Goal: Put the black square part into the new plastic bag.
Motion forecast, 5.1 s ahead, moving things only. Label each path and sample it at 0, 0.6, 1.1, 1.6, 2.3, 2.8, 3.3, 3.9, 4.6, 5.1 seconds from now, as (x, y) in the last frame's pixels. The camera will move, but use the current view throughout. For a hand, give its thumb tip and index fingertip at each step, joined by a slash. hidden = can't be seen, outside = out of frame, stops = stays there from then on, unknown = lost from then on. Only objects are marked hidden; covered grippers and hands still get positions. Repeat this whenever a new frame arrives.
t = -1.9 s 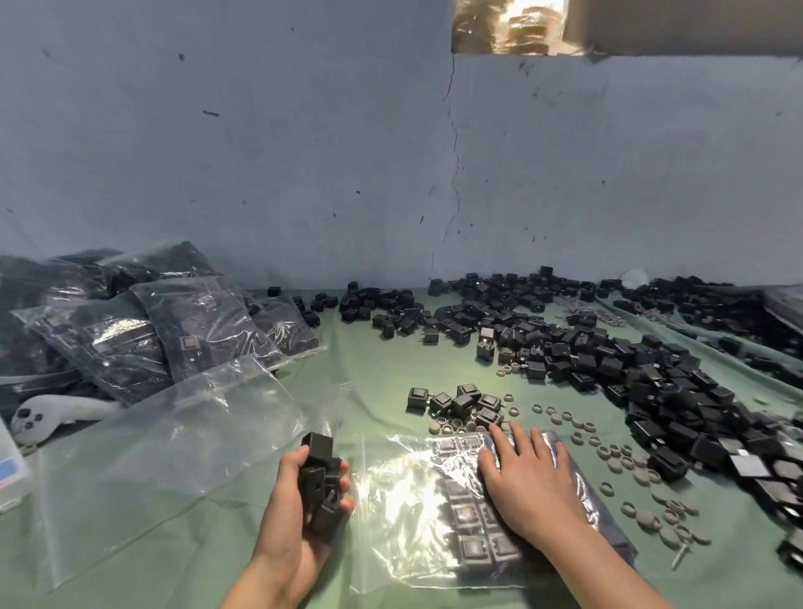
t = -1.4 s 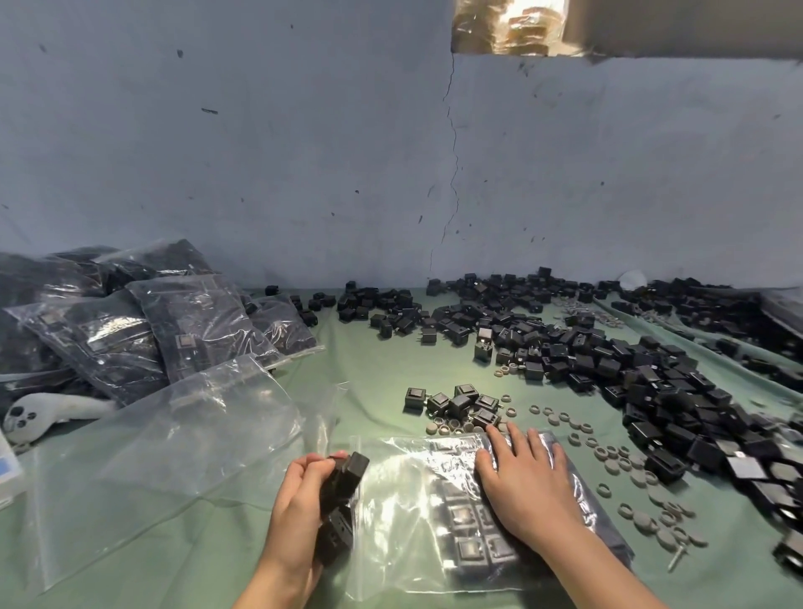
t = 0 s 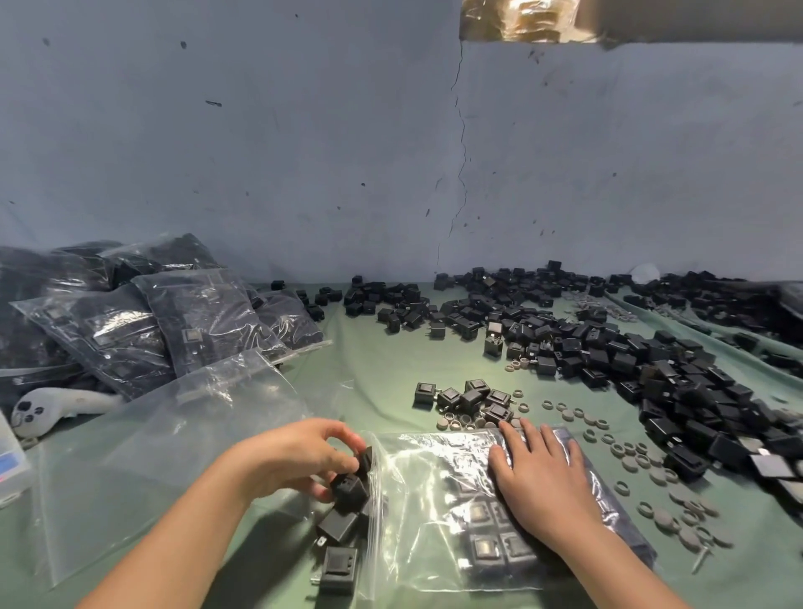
small bunch of black square parts: (353, 483) (391, 496) (398, 488) (398, 486) (409, 487) (412, 491) (407, 487) (409, 487) (409, 488) (426, 475)
left hand: (355, 471)/(361, 453) (352, 456)/(371, 448) (416, 477)/(409, 474) (418, 467)/(409, 451) (424, 461)/(414, 463) (422, 464)/(409, 453) (411, 460)/(401, 463) (417, 464)/(422, 467) (447, 521)/(441, 504) (417, 493)/(426, 467)

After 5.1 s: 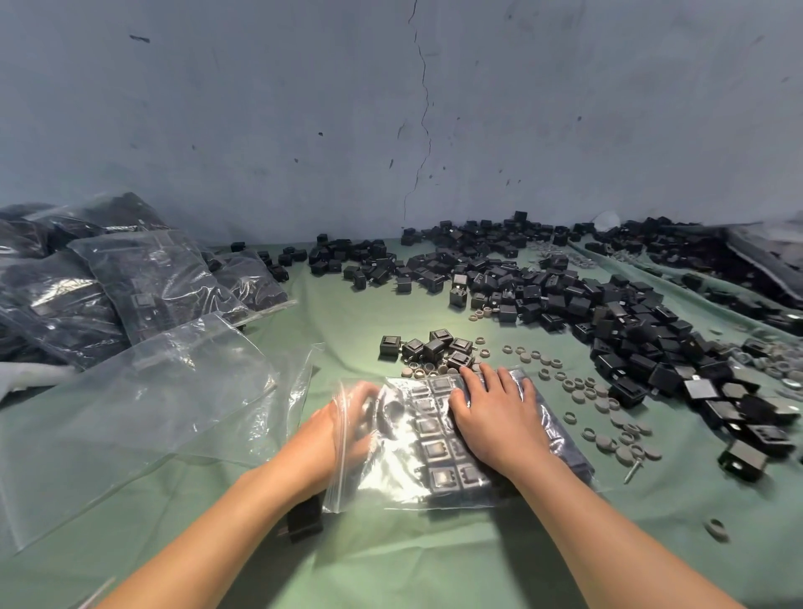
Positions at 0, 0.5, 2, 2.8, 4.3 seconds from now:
left hand: (379, 435)/(387, 411) (390, 430)/(385, 424) (365, 457)/(372, 434) (372, 456)/(351, 446) (318, 475)/(318, 461)

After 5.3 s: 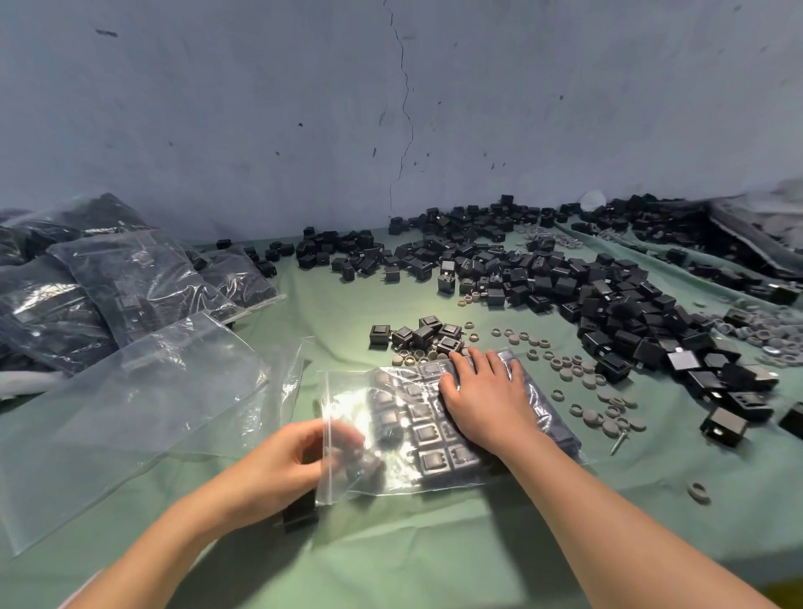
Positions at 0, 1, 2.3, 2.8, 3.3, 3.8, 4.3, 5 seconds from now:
black square part: (299, 512) (299, 512) (305, 441) (342, 452) (348, 453) (361, 473) (369, 480) (372, 483)
black square part: (361, 467) (393, 459) stops
left hand: (346, 461)/(360, 452) (386, 479)/(361, 464) (321, 431)/(325, 433) (329, 457)/(332, 467) (348, 457)/(361, 440) (336, 451)/(357, 446) (357, 447)/(362, 444) (354, 453)/(370, 466)

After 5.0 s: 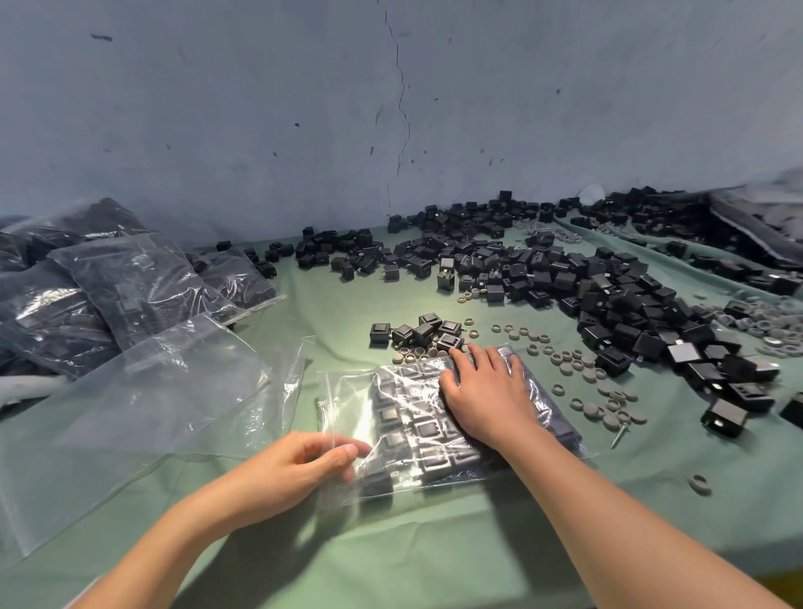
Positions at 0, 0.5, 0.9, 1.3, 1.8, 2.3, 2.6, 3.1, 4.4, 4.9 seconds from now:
black square part: (374, 480) (380, 478) (390, 472) (400, 469) stops
left hand: (354, 451)/(371, 463) (366, 459)/(384, 451) (363, 448)/(382, 443) (361, 446)/(371, 455) (306, 403)/(310, 426) (302, 398)/(307, 425) (303, 398)/(308, 425) stops
right hand: (449, 367)/(454, 343) (449, 367)/(454, 342) (450, 367)/(453, 343) (448, 367)/(453, 343) (445, 367)/(453, 340) (408, 355)/(409, 322) (353, 407)/(361, 371) (356, 406)/(361, 371) (400, 330)/(441, 295) (396, 332)/(413, 322)

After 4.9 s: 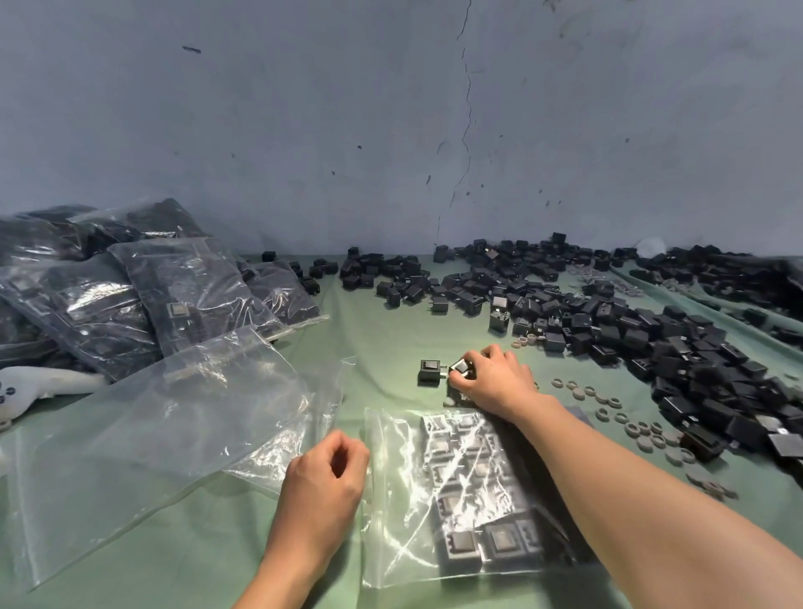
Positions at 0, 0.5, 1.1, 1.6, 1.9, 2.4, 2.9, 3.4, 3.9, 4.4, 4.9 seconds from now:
handful of black square parts: (474, 372) (496, 349) (507, 371) (503, 367) (523, 356) (488, 425) (508, 423) (542, 406) (540, 408) (540, 409) (530, 416)
black square part: hidden hidden hidden hidden hidden (446, 424) (372, 410) (343, 465) (391, 467) (406, 442) (415, 423)
left hand: (359, 443)/(356, 472) (356, 433)/(360, 466) (392, 404)/(378, 433) (337, 355)/(332, 392) (359, 361)/(364, 405) (473, 447)/(468, 412) (394, 421)/(384, 394) (352, 475)/(347, 460) (355, 466)/(368, 456) (404, 438)/(402, 443) (400, 436)/(405, 441)
right hand: (448, 372)/(464, 363) (468, 354)/(491, 343) (485, 384)/(503, 361) (494, 382)/(496, 363) (501, 344)/(504, 334) (452, 409)/(441, 379) (474, 397)/(473, 383) (519, 371)/(513, 375) (518, 375)/(512, 378) (517, 373)/(512, 378) (519, 371)/(493, 382)

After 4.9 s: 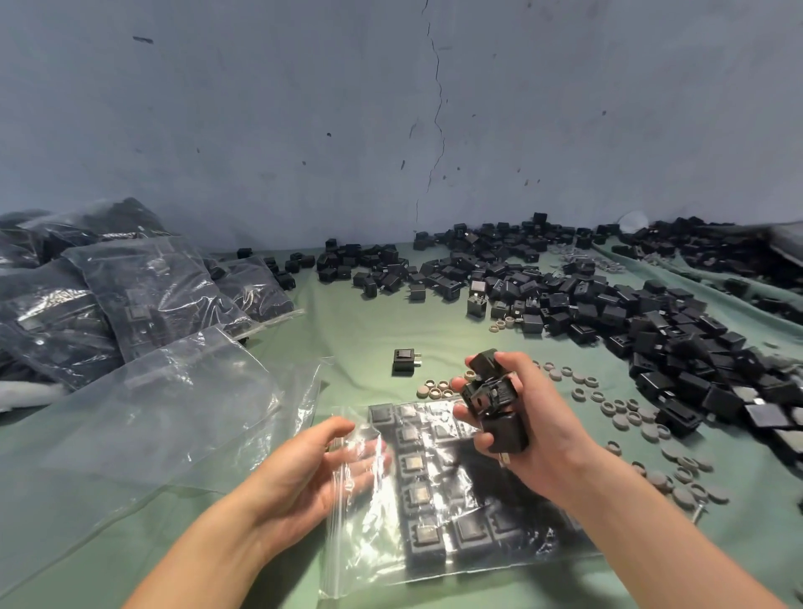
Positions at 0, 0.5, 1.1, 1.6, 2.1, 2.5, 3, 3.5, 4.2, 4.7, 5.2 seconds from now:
handful of black square parts: (496, 402) (439, 427) (483, 441) (491, 428) (493, 423) (485, 427) (434, 468) (500, 421) (498, 424) stops
black square part: hidden (412, 404) (286, 448) (344, 474) (373, 443) (383, 439) stops
black square part: hidden hidden hidden hidden hidden hidden (416, 444) (317, 457) (361, 472) (373, 474) (381, 467)
left hand: (363, 431)/(372, 435) (394, 400)/(399, 391) (300, 441)/(301, 434) (329, 441)/(334, 439) (370, 432)/(377, 424) (324, 423)/(327, 404) (439, 463)/(436, 431) (318, 464)/(319, 462) (333, 458)/(352, 467) (340, 453)/(353, 448) (354, 444)/(364, 450)
right hand: (484, 356)/(460, 369) (398, 418)/(389, 389) (439, 391)/(428, 374) (462, 382)/(440, 381) (485, 364)/(448, 389) (465, 373)/(443, 391) (416, 381)/(382, 415) (487, 373)/(468, 372) (483, 376)/(465, 375) (483, 377)/(465, 376) (478, 387)/(461, 371)

